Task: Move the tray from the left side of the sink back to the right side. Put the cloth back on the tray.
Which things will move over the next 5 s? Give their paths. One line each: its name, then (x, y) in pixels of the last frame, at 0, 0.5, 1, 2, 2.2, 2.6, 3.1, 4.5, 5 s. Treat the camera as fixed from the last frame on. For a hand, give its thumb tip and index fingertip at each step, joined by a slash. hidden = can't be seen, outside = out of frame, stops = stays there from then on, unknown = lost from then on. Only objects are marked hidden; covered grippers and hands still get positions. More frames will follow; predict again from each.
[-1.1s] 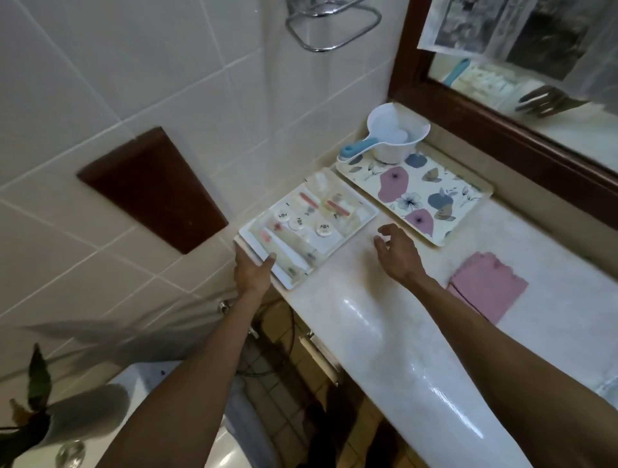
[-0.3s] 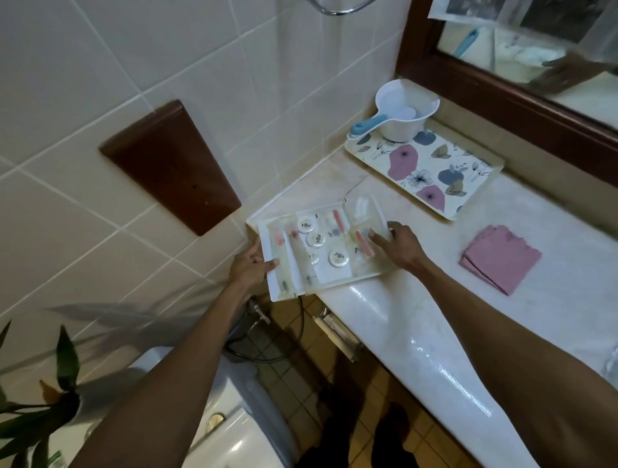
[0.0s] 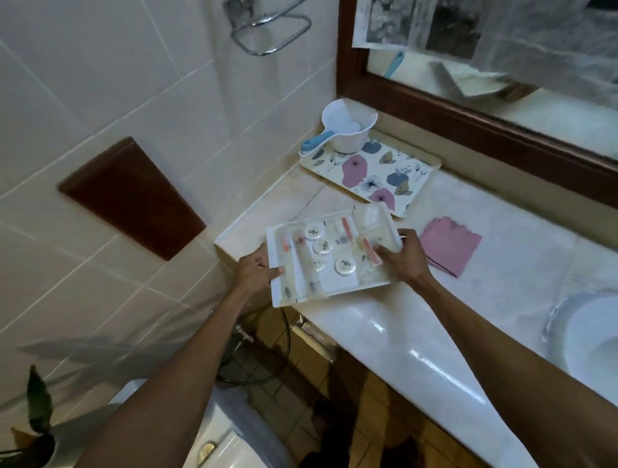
white tray of toiletries: (333, 254) (608, 296) outside outside outside outside outside outside hidden
left hand: (284, 271)/(272, 243) (469, 270)/(462, 228) outside outside outside outside outside outside (464, 255)/(429, 240)
right hand: (372, 247)/(393, 235) (617, 292)/outside outside outside outside outside outside outside (530, 290)/(530, 273)

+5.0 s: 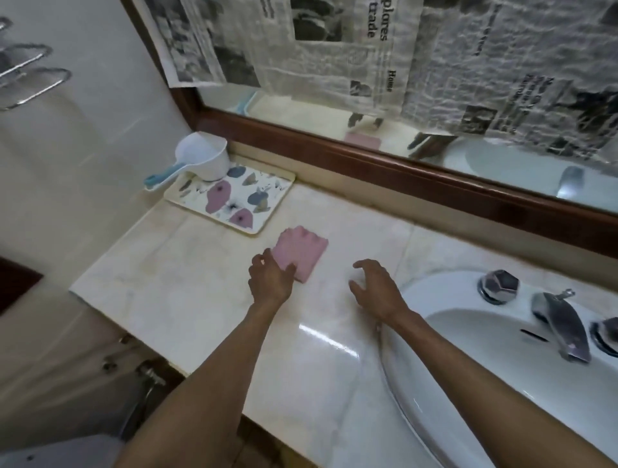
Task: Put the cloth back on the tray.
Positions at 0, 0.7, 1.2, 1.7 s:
folded pink cloth: (300, 251) (302, 247) (256, 188) (255, 206)
left hand: (293, 261)/(267, 252) (299, 246)/(282, 228) (259, 189)/(249, 169) (253, 210)/(244, 180)
right hand: (351, 284)/(355, 268) (336, 252)/(343, 241) (295, 229)/(311, 217) (288, 231)/(307, 218)

